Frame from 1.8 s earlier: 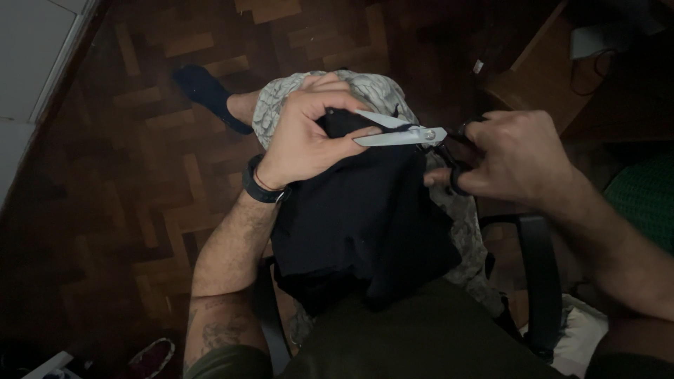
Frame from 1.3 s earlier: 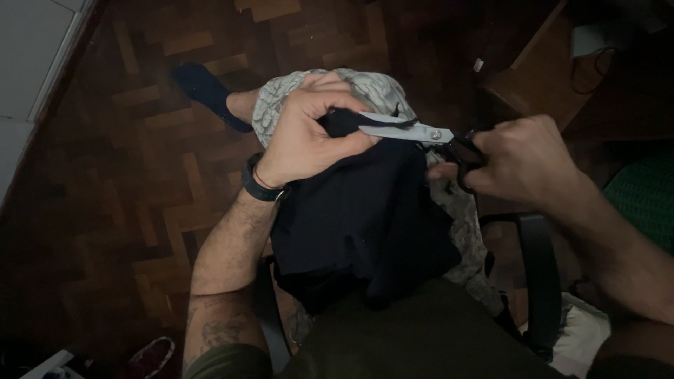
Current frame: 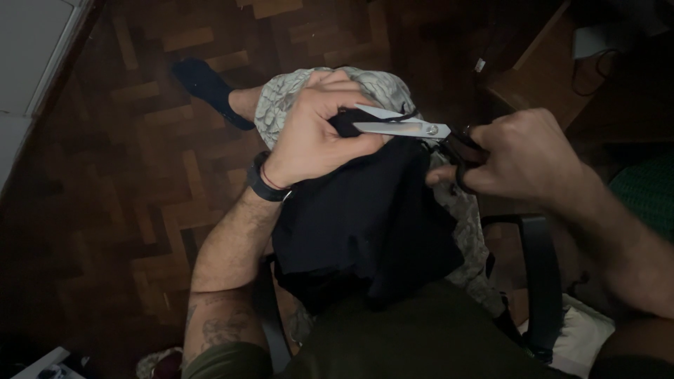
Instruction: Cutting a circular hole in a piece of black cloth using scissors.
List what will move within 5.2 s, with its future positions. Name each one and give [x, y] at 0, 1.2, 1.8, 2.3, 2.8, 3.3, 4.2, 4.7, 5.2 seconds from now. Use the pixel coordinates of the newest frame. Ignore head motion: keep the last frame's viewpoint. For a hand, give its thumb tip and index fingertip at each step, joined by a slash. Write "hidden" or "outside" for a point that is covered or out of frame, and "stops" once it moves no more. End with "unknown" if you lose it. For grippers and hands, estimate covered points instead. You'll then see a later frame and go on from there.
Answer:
black-handled scissors: [432, 131] [442, 123] [446, 121] [441, 126] [439, 127] [432, 129] [520, 66] [560, 50] outside
black cloth: [366, 221] [362, 218] [363, 217] [364, 220] [365, 220] [366, 222] [367, 201] [366, 178] [356, 173]
left hand: [382, 141]/[376, 122] [389, 144]/[381, 121] [379, 132]/[364, 127] [377, 136]/[367, 132] [381, 136]/[376, 131] [380, 146]/[381, 133] [347, 106]/[351, 98] [336, 98]/[327, 59] [317, 98]/[321, 66]
right hand: [439, 186]/[504, 166] [477, 153]/[517, 155] [453, 176]/[519, 162] [451, 179]/[517, 159] [447, 189]/[511, 165] [446, 184]/[502, 160] [490, 124]/[479, 124] [484, 84]/[452, 83] [369, 71]/[344, 69]

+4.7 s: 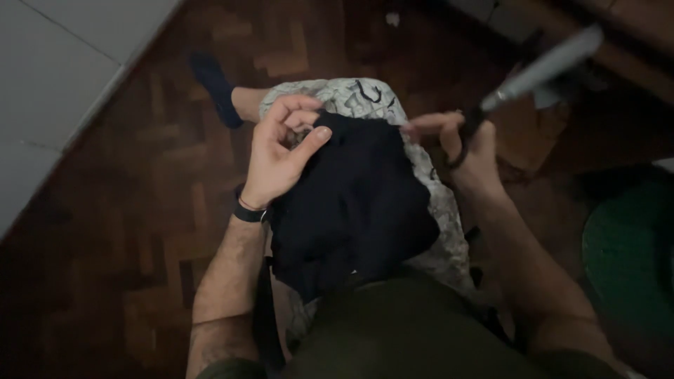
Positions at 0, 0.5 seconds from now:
black-handled scissors: [495, 99] [377, 44]
left hand: [327, 135]/[320, 106] [311, 128]/[314, 105]
right hand: [442, 124]/[420, 125] [353, 114]/[334, 114]

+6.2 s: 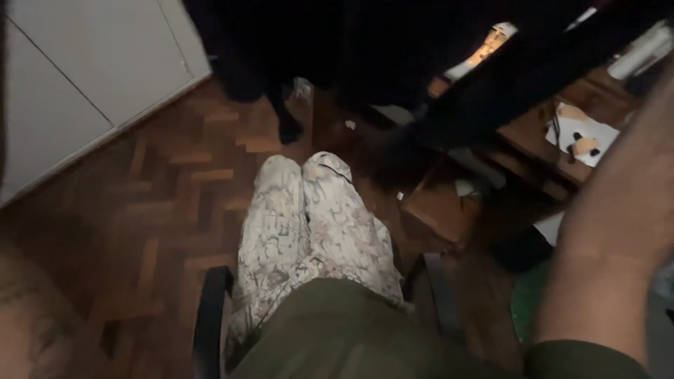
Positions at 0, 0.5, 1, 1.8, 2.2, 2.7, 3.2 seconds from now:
black-handled scissors: hidden hidden [367, 121] [402, 182] [407, 158] [489, 135] [427, 55]
black cloth: hidden hidden [272, 242] [306, 239] [287, 218] [300, 227] [309, 230]

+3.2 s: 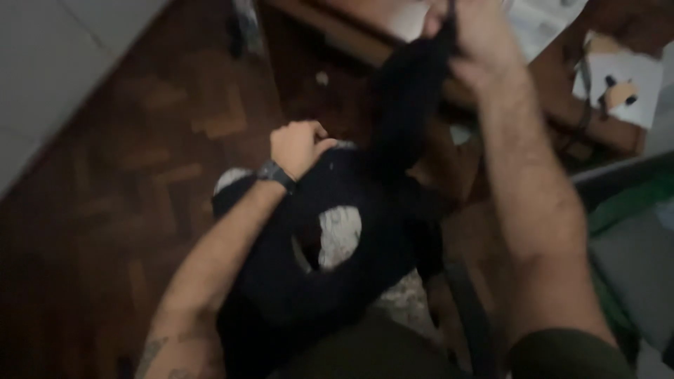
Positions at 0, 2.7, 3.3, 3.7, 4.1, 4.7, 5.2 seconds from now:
black-handled scissors: [452, 19] hidden [544, 87] stops
black cloth: [321, 268] [275, 209] [287, 208] [280, 222] [289, 215] [284, 209] [282, 203]
left hand: [337, 144]/[319, 140] [195, 38]/outside [255, 66]/[263, 24] [240, 110]/[229, 65] [260, 145]/[261, 124] [286, 141]/[275, 138] [274, 151]/[274, 117]
right hand: outside/[438, 11] [554, 57]/[564, 55] [281, 91]/[257, 45] [296, 91]/[285, 89] [310, 75]/[301, 79] [296, 78]/[304, 55] [308, 144]/[309, 129]

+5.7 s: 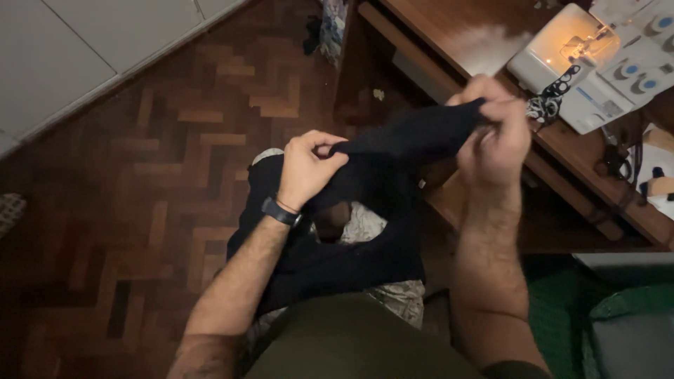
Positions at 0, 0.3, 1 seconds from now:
black cloth: [342, 195] [350, 208] [342, 221]
left hand: [343, 155]/[343, 136] [358, 198]/[336, 193] [383, 192]/[385, 172]
right hand: [497, 96]/[478, 112] [497, 101]/[485, 113] [451, 100]/[433, 105]

